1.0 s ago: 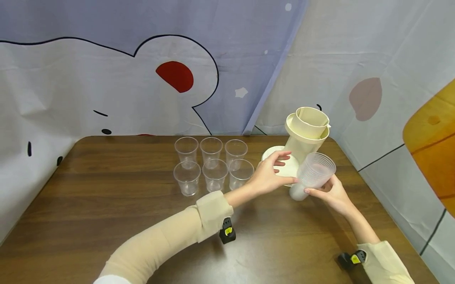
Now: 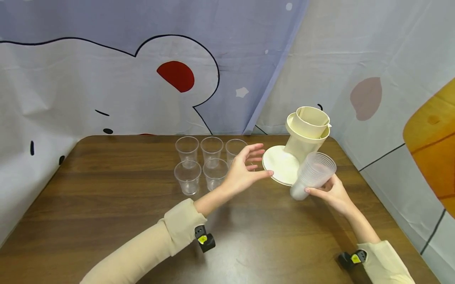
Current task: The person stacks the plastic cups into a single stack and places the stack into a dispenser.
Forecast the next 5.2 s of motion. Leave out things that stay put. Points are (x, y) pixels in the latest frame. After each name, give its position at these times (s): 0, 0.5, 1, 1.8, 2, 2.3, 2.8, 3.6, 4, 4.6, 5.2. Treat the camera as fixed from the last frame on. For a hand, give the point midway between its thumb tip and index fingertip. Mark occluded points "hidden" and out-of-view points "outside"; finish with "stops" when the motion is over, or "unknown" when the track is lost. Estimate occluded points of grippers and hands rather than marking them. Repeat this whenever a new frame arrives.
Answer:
left hand: (267, 158) (253, 153) (226, 149) (194, 149) (188, 149) (182, 153) (180, 160) (185, 169) (188, 174) stops

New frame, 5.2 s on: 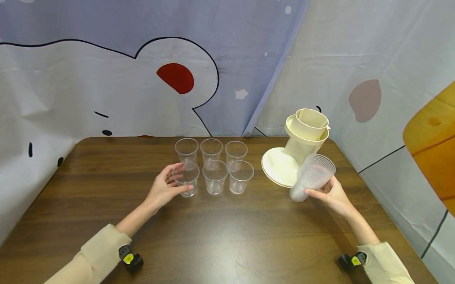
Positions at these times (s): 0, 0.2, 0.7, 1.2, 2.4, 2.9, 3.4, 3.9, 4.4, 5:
clear plastic cup: (186, 179) (185, 178) (184, 177) (185, 175) (188, 170) (190, 167) (199, 165) (214, 164) (231, 167) (248, 168)
left hand: (187, 175) (186, 174) (184, 171) (186, 169) (187, 164) (191, 161) (199, 159) (214, 158) (230, 162) (249, 163)

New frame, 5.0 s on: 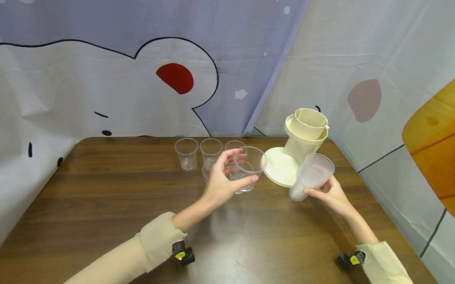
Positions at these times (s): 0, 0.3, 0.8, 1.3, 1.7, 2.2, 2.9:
clear plastic cup: (248, 168) (257, 167) (268, 168) (276, 166) (282, 163) (289, 157) (295, 151)
left hand: (248, 163) (256, 162) (268, 164) (276, 161) (280, 158) (285, 153) (290, 147)

